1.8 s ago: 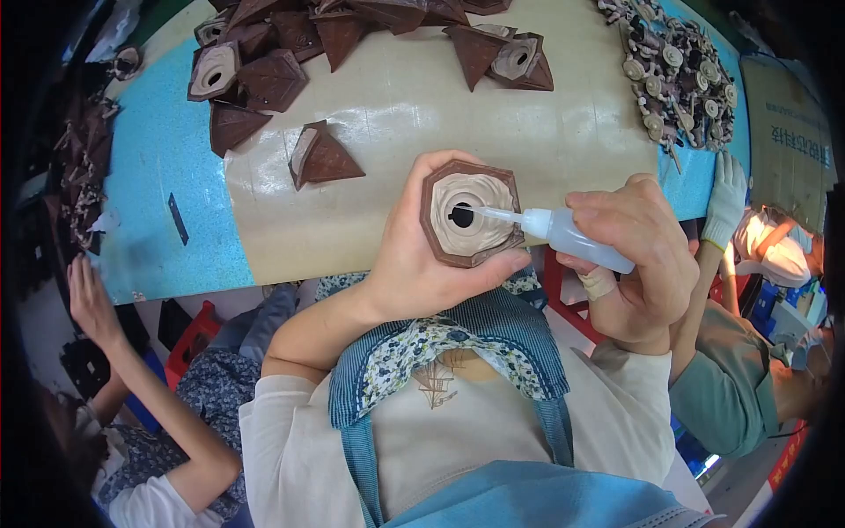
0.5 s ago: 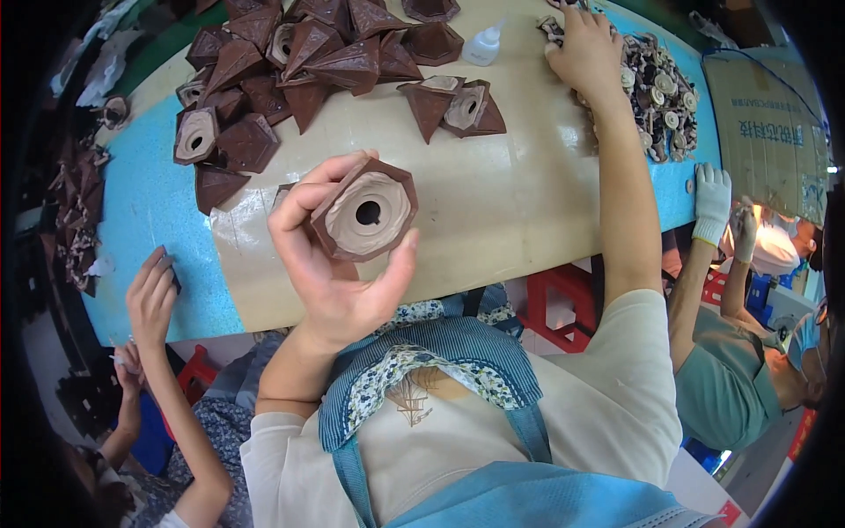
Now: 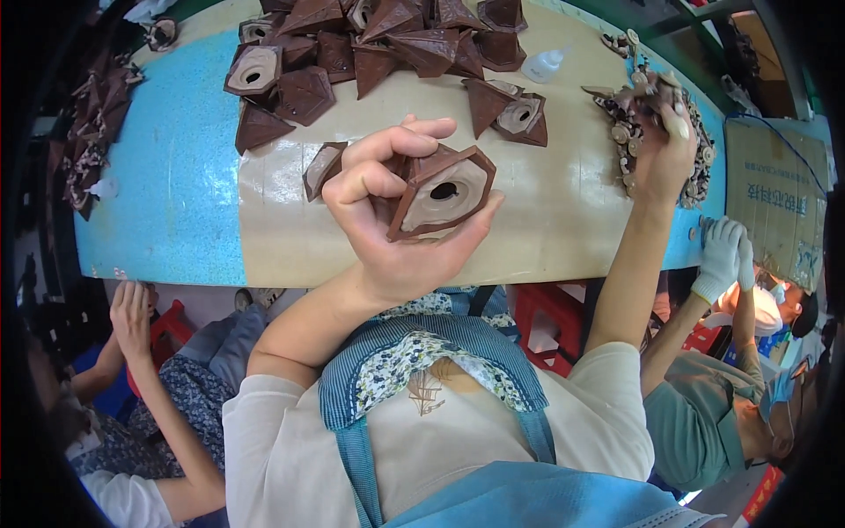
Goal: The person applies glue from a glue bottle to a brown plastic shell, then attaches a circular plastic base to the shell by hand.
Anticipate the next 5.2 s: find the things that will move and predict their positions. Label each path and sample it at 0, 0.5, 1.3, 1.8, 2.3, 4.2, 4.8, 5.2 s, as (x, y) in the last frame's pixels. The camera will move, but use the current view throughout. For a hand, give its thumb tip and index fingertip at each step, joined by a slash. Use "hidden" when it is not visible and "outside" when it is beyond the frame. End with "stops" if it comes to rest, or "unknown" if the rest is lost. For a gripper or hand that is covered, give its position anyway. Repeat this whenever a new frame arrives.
translucent glue bottle: (541, 65) (541, 65) (541, 65) (541, 65) (541, 65) (541, 65) (608, 131) (587, 306)
brown plastic shell: (436, 193) (423, 176) (425, 233) (440, 226) (445, 224) (147, 149) (136, 123) (136, 123)
brown plastic shell: (323, 169) (323, 169) (323, 169) (323, 169) (323, 169) (323, 169) (439, 254) (468, 275)
small figurine with circular base: (660, 103) (593, 181) (557, 212) (514, 245) (504, 230) hidden (105, 125) (105, 125)
left hand: (489, 203)/(404, 178) (456, 204)/(416, 149) (488, 202)/(375, 232) (490, 267)/(454, 195) (486, 253)/(452, 190) (256, 224)/(239, 152) (463, 299)/(438, 203) (505, 334)/(488, 236)
right hand: (663, 105)/(656, 79) (635, 174)/(605, 166) (557, 218)/(551, 196) (492, 256)/(514, 226) (497, 247)/(495, 213) (587, 160)/(601, 122) (588, 140)/(594, 98) (563, 321)/(589, 278)

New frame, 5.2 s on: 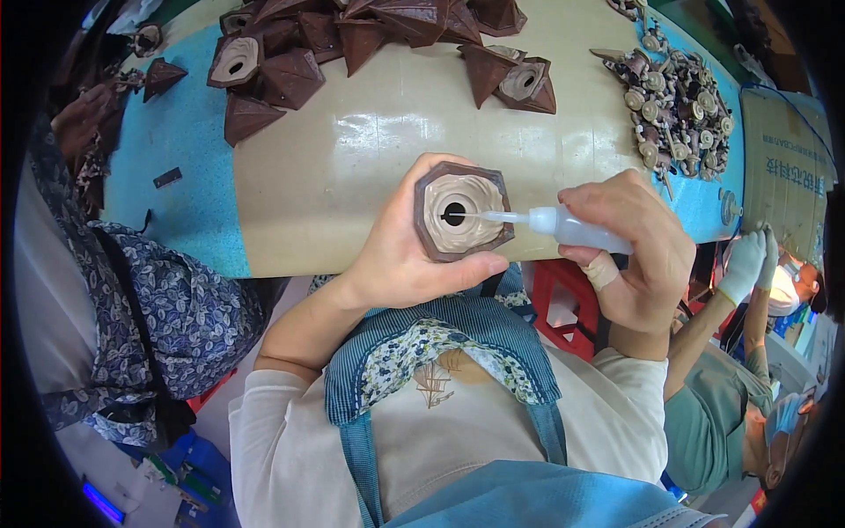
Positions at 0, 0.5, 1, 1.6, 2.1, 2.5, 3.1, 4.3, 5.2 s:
translucent glue bottle: (578, 228) (564, 235) (600, 71) (545, 42) stops
brown plastic shell: (461, 213) (466, 216) (434, 191) (429, 162) (417, 168) (418, 129) (450, 127) (472, 211) (466, 221)
small figurine with circular base: hidden hidden hidden hidden (668, 110) (618, 134) (558, 143) (491, 224) (480, 227)
left hand: (499, 273)/(479, 173) (501, 275)/(482, 179) (469, 242)/(437, 150) (466, 190)/(399, 127) (471, 173)/(374, 160) (482, 127)/(375, 114) (472, 173)/(446, 98) (496, 255)/(497, 188) (485, 258)/(484, 198)
right hand: (557, 253)/(579, 202) (558, 250)/(569, 214) (586, 84)/(593, 54) (634, 59)/(659, 60) (652, 113)/(678, 101) (620, 142)/(622, 118) (540, 167)/(556, 130) (493, 226)/(484, 206) (485, 248)/(483, 224)

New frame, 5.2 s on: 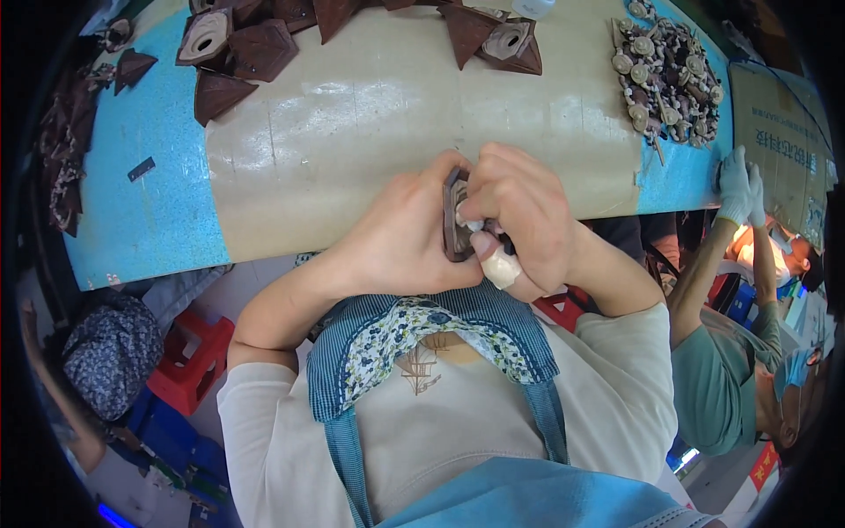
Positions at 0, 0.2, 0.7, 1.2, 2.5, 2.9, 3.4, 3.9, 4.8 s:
translucent glue bottle: (533, 7) (533, 7) (533, 7) (533, 7) (589, 175) (616, 180) (607, 108) outside outside
brown plastic shell: (458, 215) (465, 204) (445, 209) (81, 113) hidden hidden hidden hidden hidden
brown plastic shell: (205, 37) (205, 37) (205, 37) (205, 37) (457, 166) (452, 160) (444, 151) (396, 112) (380, 113)
small figurine with circular base: (481, 224) (490, 189) (463, 197) hidden hidden hidden hidden hidden hidden
left hand: (482, 259)/(477, 184) (495, 258)/(493, 183) (425, 263)/(467, 190) (215, 72)/(200, 41) (495, 226)/(468, 128) unknown
right hand: (486, 250)/(488, 221) (491, 207)/(491, 166) (487, 219)/(453, 169) (583, 47)/(602, 16) (567, 200)/(585, 155) (590, 205)/(609, 161) (586, 139)/(598, 94) outside (603, 26)/(585, 14)

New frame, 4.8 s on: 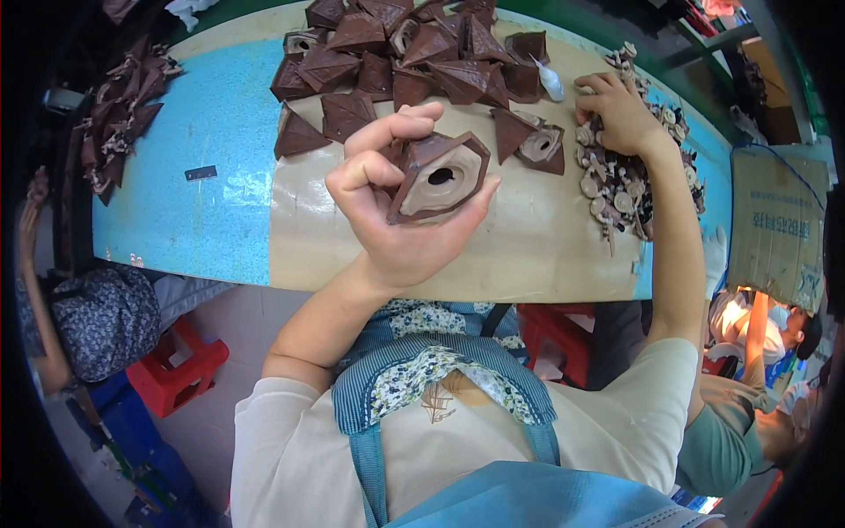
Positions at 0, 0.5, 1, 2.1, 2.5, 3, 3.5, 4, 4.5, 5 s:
brown plastic shell: (437, 178) (427, 141) (448, 232) (430, 210) (454, 241) (503, 255) (497, 271) (465, 265) (184, 74) (184, 74)
brown plastic shell: (541, 147) (541, 147) (541, 147) (541, 147) (541, 147) (541, 147) (541, 147) (541, 147) (540, 139) (481, 210)
small figurine with circular base: hidden (617, 139) (503, 270) (499, 253) (548, 247) (522, 278) (514, 290) (485, 260) (180, 83) (180, 83)
left hand: (490, 181)/(402, 168) (482, 181)/(386, 115) (493, 278)/(476, 204) (499, 239)/(476, 198) (487, 299)/(469, 203) (520, 292)/(513, 219) (520, 307)/(517, 234) (480, 322)/(497, 250) (412, 195)/(408, 139) (485, 253)/(469, 169)
right hand: (605, 130)/(591, 121) (618, 156)/(629, 135) (514, 276)/(513, 232) (496, 257)/(524, 218) (539, 251)/(546, 206) (532, 276)/(539, 250) (521, 291)/(526, 264) (495, 270)/(480, 219) (559, 154)/(549, 137) (565, 93)/(562, 67)

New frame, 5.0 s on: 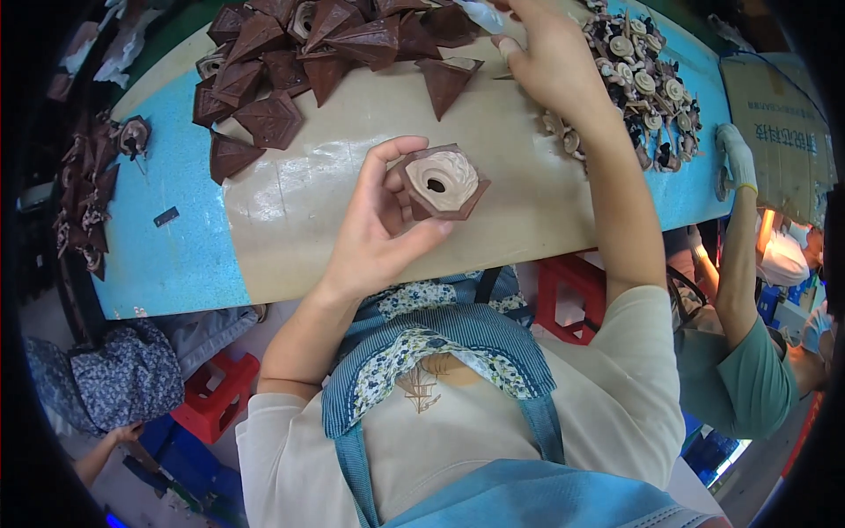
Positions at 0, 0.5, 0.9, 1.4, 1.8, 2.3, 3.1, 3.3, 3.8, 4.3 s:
translucent glue bottle: (483, 16) (538, 65) (535, 213) (512, 232) (507, 227) (535, 60) (449, 45) stops
brown plastic shell: (442, 182) (395, 194) (422, 213) (420, 221) (419, 220) (389, 203) (347, 166) (352, 151) (329, 151) (351, 153)
small figurine with circular base: hidden hidden hidden hidden hidden hidden (540, 65) (532, 60) (563, 85) (485, 161)
left hand: (453, 228)/(420, 141) (432, 244)/(386, 147) (461, 266)/(426, 168) (459, 273)/(427, 178) (457, 270)/(426, 177) (419, 251)/(380, 169) (389, 177)/(310, 140) (412, 149)/(308, 138) (412, 124)/(268, 154) (392, 210)/(355, 119)
right hand: (510, 30)/(499, 4) (527, 74)/(515, 46) (528, 232)/(526, 189) (511, 250)/(508, 210) (509, 243)/(504, 205) (524, 77)/(526, 46) (564, 75)/(547, 44) (549, 71)/(544, 44) (557, 95)/(547, 47) (471, 184)/(484, 131)

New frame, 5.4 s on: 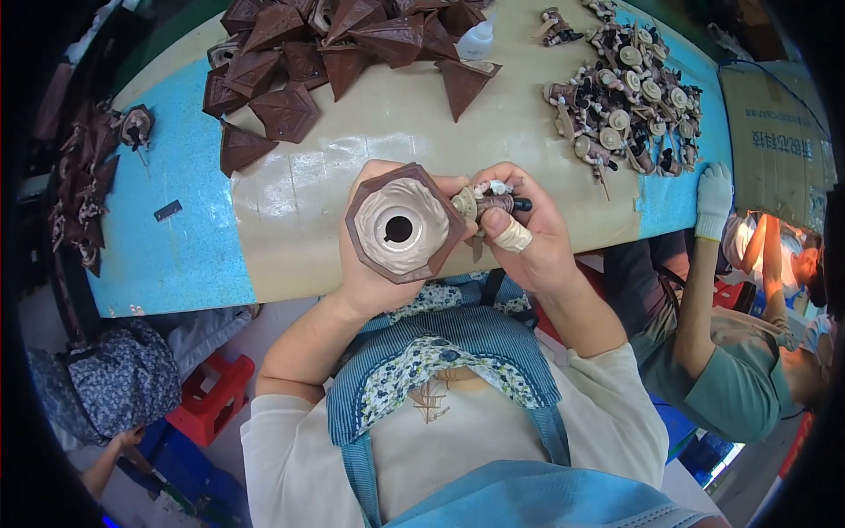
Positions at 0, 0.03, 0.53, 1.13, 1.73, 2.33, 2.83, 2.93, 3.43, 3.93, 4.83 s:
brown plastic shell: (403, 224) (403, 225) (446, 223) (476, 237) (491, 252) (487, 288) (483, 270) (477, 258) (459, 238) (466, 278) (457, 271)
small figurine with circular base: (490, 202) (491, 202) (536, 214) (488, 248) (512, 252) (486, 285) (486, 270) (485, 256) (496, 229) (490, 284) (499, 280)
left hand: (467, 238)/(435, 187) (467, 239)/(433, 185) (487, 285)/(453, 174) (496, 279)/(486, 199) (511, 305)/(514, 222) (482, 292)/(482, 278) (486, 287)/(489, 249) (488, 282)/(483, 242) (480, 250)/(464, 206) (497, 327)/(496, 276) (482, 303)/(480, 250)
right hand: (488, 213)/(476, 187) (487, 213)/(477, 187) (520, 239)/(535, 199) (512, 276)/(506, 253) (499, 318)/(444, 202) (471, 230)/(445, 245) (463, 207)/(445, 233) (463, 198)/(444, 212) (488, 253)/(499, 210) (516, 270)/(481, 250) (514, 297)/(488, 250)

